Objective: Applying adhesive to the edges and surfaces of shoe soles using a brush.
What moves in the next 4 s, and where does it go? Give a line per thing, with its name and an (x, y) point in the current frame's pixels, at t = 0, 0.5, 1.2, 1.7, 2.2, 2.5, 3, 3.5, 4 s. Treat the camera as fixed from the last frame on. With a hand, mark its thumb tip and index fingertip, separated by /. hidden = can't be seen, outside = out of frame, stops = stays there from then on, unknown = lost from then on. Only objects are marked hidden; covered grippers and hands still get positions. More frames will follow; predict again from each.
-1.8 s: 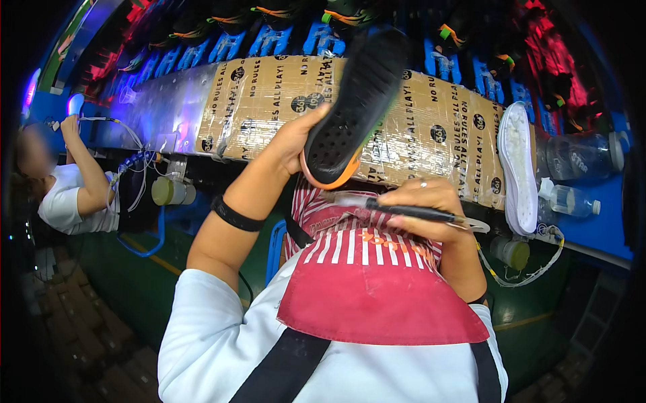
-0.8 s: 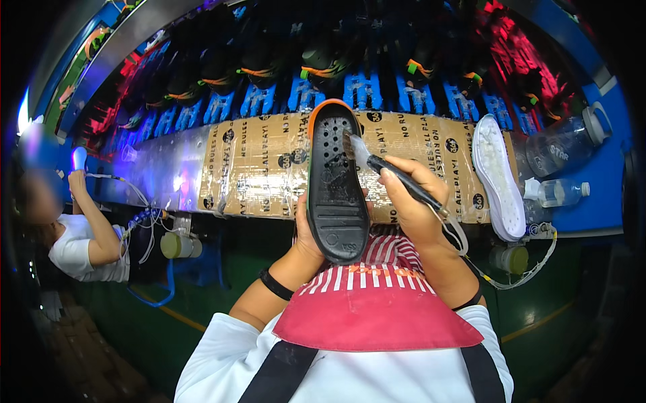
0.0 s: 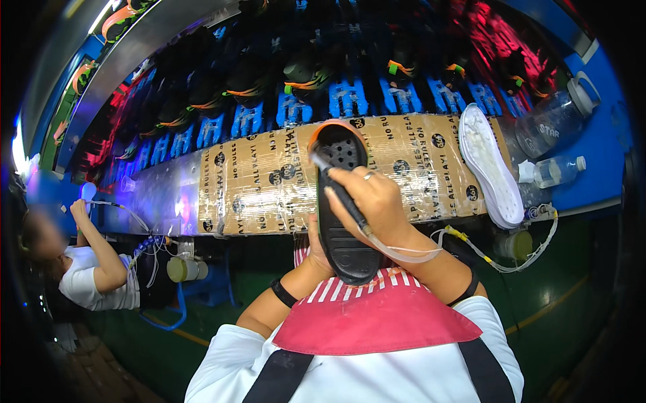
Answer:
glue brush with feed tube: (341, 193) (338, 201) (337, 215) (340, 216) (349, 216) (345, 238) (348, 242) (355, 245) (348, 249)
black sole with orange heel: (345, 201) (340, 200) (314, 185) (303, 177) (291, 173) (283, 167) (276, 168) (282, 160) (334, 165)
left hand: (306, 209)/(350, 198) (303, 210)/(346, 198) (279, 206)/(323, 183) (271, 200)/(323, 170) (261, 200)/(314, 164) (256, 196)/(303, 161) (250, 193)/(300, 158) (246, 182)/(306, 156) (286, 171)/(323, 163)
right hand: (336, 192)/(337, 174) (335, 201)/(332, 185) (330, 219)/(328, 202) (334, 218)/(334, 197) (336, 226)/(333, 207) (329, 247)/(323, 232) (333, 253)/(323, 237) (344, 256)/(333, 240) (342, 259)/(331, 246)

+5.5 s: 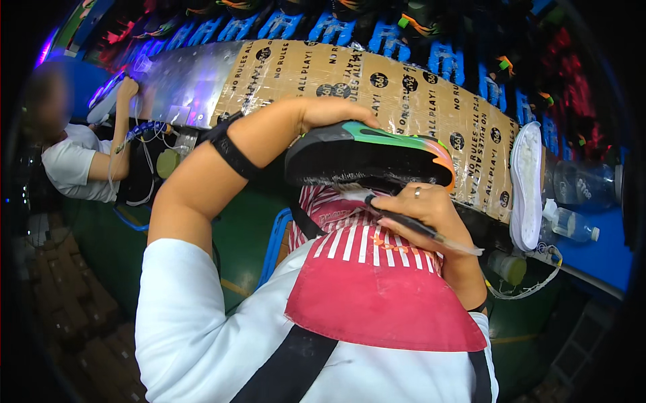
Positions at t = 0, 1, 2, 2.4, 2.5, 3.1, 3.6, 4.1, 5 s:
glue brush with feed tube: (399, 216) (468, 144) (473, 148) (484, 148) (483, 144) (484, 148) (485, 151) (487, 159) (482, 165)
black sole with orange heel: (368, 156) (359, 104) (363, 83) (363, 83) (363, 83) (363, 83) (375, 57) hidden hidden
left hand: (381, 122)/(381, 136) (292, 100)/(318, 96) unknown
right hand: (387, 219)/(383, 201) (458, 144)/(464, 131) (468, 148)/(471, 138) (478, 149)/(482, 139) (477, 145)/(480, 135) (480, 148)/(481, 138) (482, 156)/(484, 144) (484, 160)/(484, 149) (479, 167)/(480, 156)

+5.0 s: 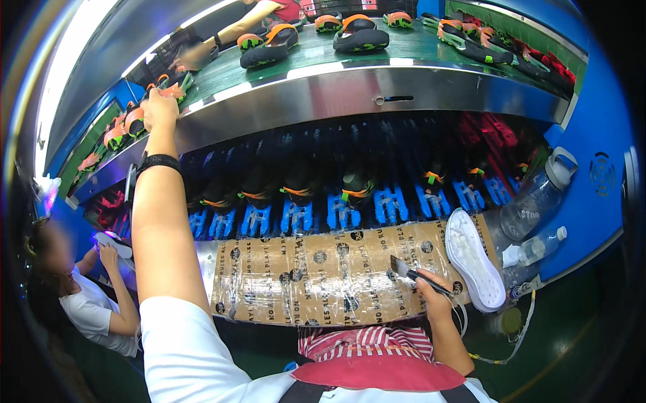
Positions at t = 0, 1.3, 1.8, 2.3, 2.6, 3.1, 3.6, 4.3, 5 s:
glue brush with feed tube: (420, 277) (421, 281) (417, 282) (350, 307) (352, 311) (342, 336) (349, 317) (348, 334) (343, 335)
black sole with orange heel: (174, 93) (314, 265) (331, 281) (352, 298) (343, 293) (315, 276) (294, 272) (299, 263) (356, 293)
left hand: (173, 96)/(159, 92) (296, 290)/(299, 276) (312, 289)/(344, 284) (332, 299)/(359, 298) (325, 300)/(351, 295) (304, 289)/(336, 282) (284, 281)/(320, 271) (274, 282)/(313, 269) (330, 286)/(344, 290)
right hand: (417, 281)/(417, 270) (417, 286)/(417, 274) (415, 289)/(412, 276) (349, 308)/(348, 295) (350, 313)/(349, 299) (336, 337)/(331, 326) (343, 322)/(338, 311) (339, 344)/(330, 333) (340, 342)/(330, 332)

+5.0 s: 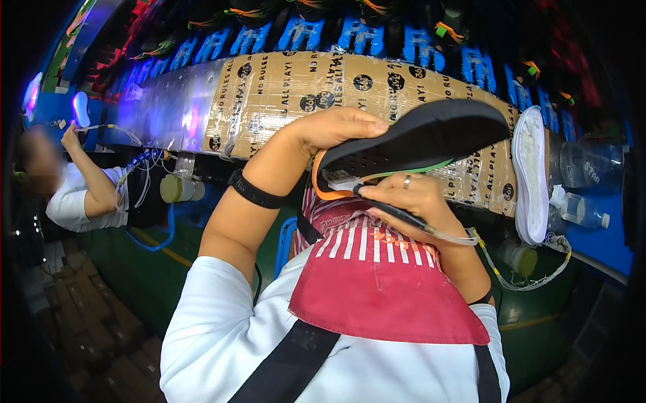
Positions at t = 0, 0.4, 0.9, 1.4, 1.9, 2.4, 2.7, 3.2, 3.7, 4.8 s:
glue brush with feed tube: (384, 205) (385, 205) (391, 215) (444, 156) (432, 147) (422, 130) (433, 135) (444, 137) (420, 146) (387, 186)
black sole with orange heel: (409, 146) (404, 159) (390, 140) (332, 116) (350, 134) (384, 151) (371, 145) (372, 145) (376, 144) (352, 105)
left hand: (380, 125)/(392, 138) (391, 137)/(395, 150) (372, 118)/(380, 133) (291, 100)/(339, 92) (316, 136)/(368, 133) (339, 149)/(386, 155) (331, 143)/(378, 146) (330, 143)/(381, 145) (328, 143)/(377, 141) (309, 127)/(366, 115)
right hand: (376, 213)/(368, 196) (372, 214)/(364, 198) (384, 222)/(376, 203) (444, 170)/(444, 147) (427, 150)/(423, 132) (411, 125)/(419, 110) (417, 134)/(427, 118) (427, 138)/(436, 120) (413, 150)/(421, 130) (376, 191)/(377, 168)

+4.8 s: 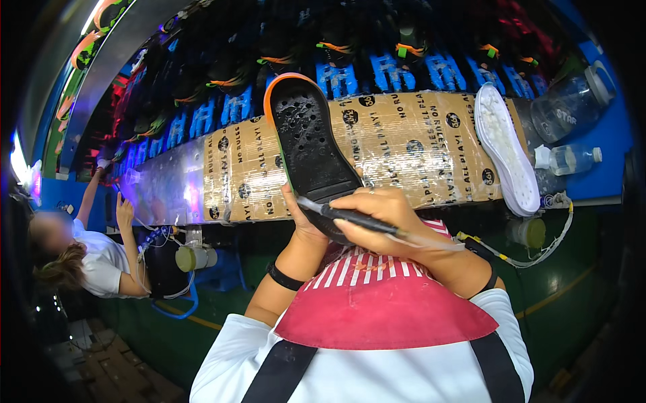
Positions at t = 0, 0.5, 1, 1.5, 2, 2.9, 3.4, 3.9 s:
glue brush with feed tube: (351, 217) (355, 225) (356, 226) (355, 232) (365, 250) (364, 240) (374, 225) (427, 146)
black sole with orange heel: (313, 153) (297, 149) (282, 139) (330, 139) (361, 174) (347, 196) (346, 188) (359, 186)
left hand: (281, 183)/(329, 157) (265, 181)/(319, 146) (247, 174)/(306, 138) (275, 157)/(313, 139) (322, 159)/(344, 166) (346, 169)/(352, 179) (321, 160)/(334, 170) (325, 167)/(351, 169)
right hand: (343, 224)/(337, 204) (346, 232)/(337, 215) (351, 241)/(339, 223) (355, 243)/(344, 225) (360, 256)/(345, 245) (369, 242)/(352, 235) (370, 236)/(360, 220) (417, 152)/(416, 140)

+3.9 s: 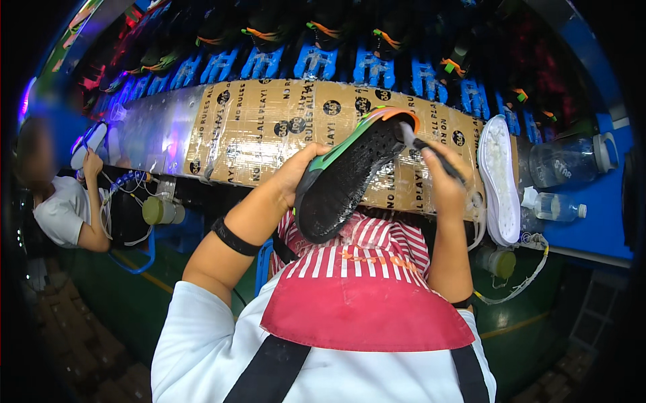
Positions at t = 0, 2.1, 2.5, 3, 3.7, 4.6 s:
glue brush with feed tube: (432, 153) (439, 145) (436, 146) (452, 148) (396, 174) (379, 204)
black sole with orange heel: hidden hidden outside (310, 59) (378, 152) (319, 117)
right hand: (421, 156)/(423, 144) (432, 144)/(432, 136) (431, 145)/(431, 137) (451, 150)/(448, 141) (390, 173)/(396, 153) (367, 206)/(368, 185)

